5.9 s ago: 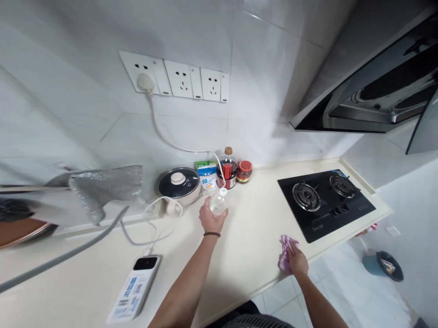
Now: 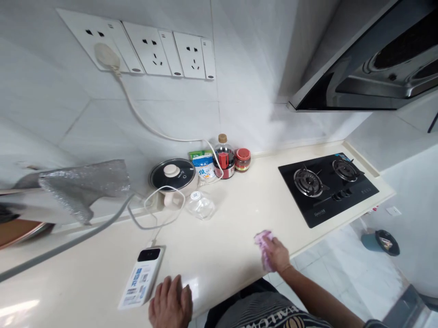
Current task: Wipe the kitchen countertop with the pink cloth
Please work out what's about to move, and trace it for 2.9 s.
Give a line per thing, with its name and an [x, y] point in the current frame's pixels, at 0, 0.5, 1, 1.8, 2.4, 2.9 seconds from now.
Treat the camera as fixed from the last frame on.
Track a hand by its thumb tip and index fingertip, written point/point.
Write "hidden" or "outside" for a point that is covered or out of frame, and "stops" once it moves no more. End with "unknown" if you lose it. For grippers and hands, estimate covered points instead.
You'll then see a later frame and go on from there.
pink cloth: [265, 248] [285, 221] [243, 239] [264, 206] [277, 187] [223, 204]
right hand: [267, 249]/[264, 240] [286, 218]/[285, 212] [244, 238]/[240, 230] unknown

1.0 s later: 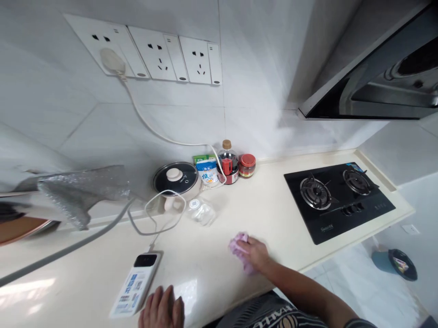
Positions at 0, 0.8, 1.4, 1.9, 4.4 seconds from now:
pink cloth: [242, 251] [266, 216] [281, 196] [225, 210] [289, 237]
left hand: [176, 302]/[171, 285] [175, 303]/[171, 288] [175, 304]/[173, 290] [176, 305]/[170, 288] [182, 302]/[181, 284]

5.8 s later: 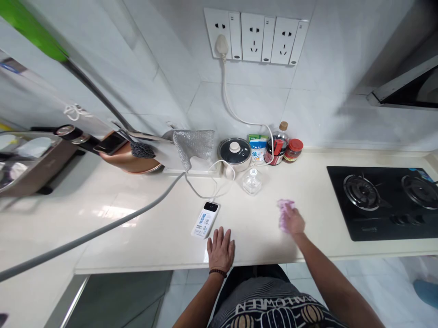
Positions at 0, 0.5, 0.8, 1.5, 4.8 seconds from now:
pink cloth: [285, 213] [294, 222] [325, 224] [330, 241] [327, 221]
right hand: [277, 216]/[277, 208] [295, 221]/[295, 214] [324, 222]/[328, 218] [330, 241]/[332, 234] [328, 217]/[330, 215]

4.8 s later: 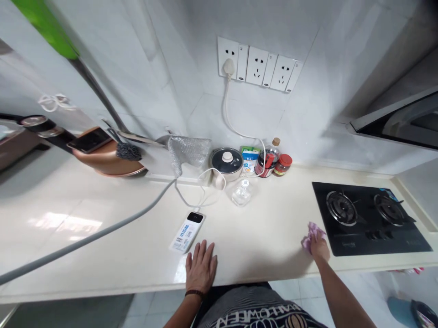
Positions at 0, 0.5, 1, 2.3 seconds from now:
pink cloth: [311, 236] [275, 253] hidden [271, 224]
left hand: [212, 257]/[213, 244] [238, 230]/[224, 214] [251, 198]/[241, 181] [253, 202]/[241, 187]
right hand: [313, 233]/[315, 230] [279, 252]/[278, 240] unknown

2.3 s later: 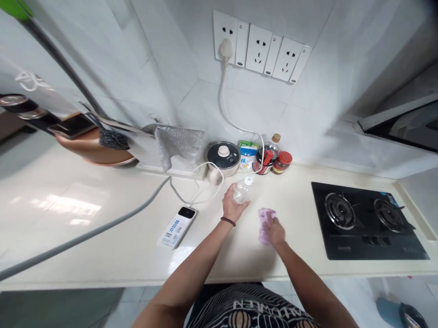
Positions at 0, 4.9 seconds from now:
pink cloth: [266, 224] [231, 213]
clear plastic bottle: [242, 190] [283, 199]
left hand: [248, 201]/[237, 184] [190, 261]/[194, 256]
right hand: [266, 225]/[267, 215] [231, 213]/[231, 205]

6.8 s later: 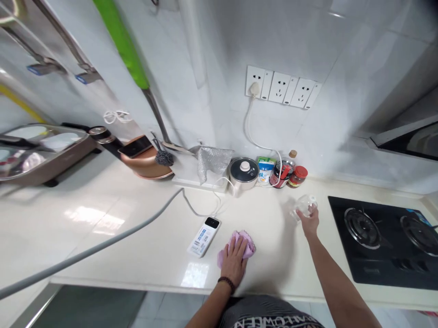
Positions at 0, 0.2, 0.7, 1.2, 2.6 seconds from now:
pink cloth: [238, 248] [237, 246] [237, 243] [274, 234] [254, 206]
clear plastic bottle: [304, 206] [280, 214] [286, 218] [323, 231] [323, 233]
left hand: [241, 258]/[247, 241] [246, 254]/[247, 238] [245, 247]/[246, 233] [282, 246]/[286, 235] [263, 209]/[261, 200]
right hand: [298, 208]/[311, 201] [286, 225]/[287, 207] [289, 228]/[293, 210] [320, 241]/[333, 234] [319, 287]/[331, 284]

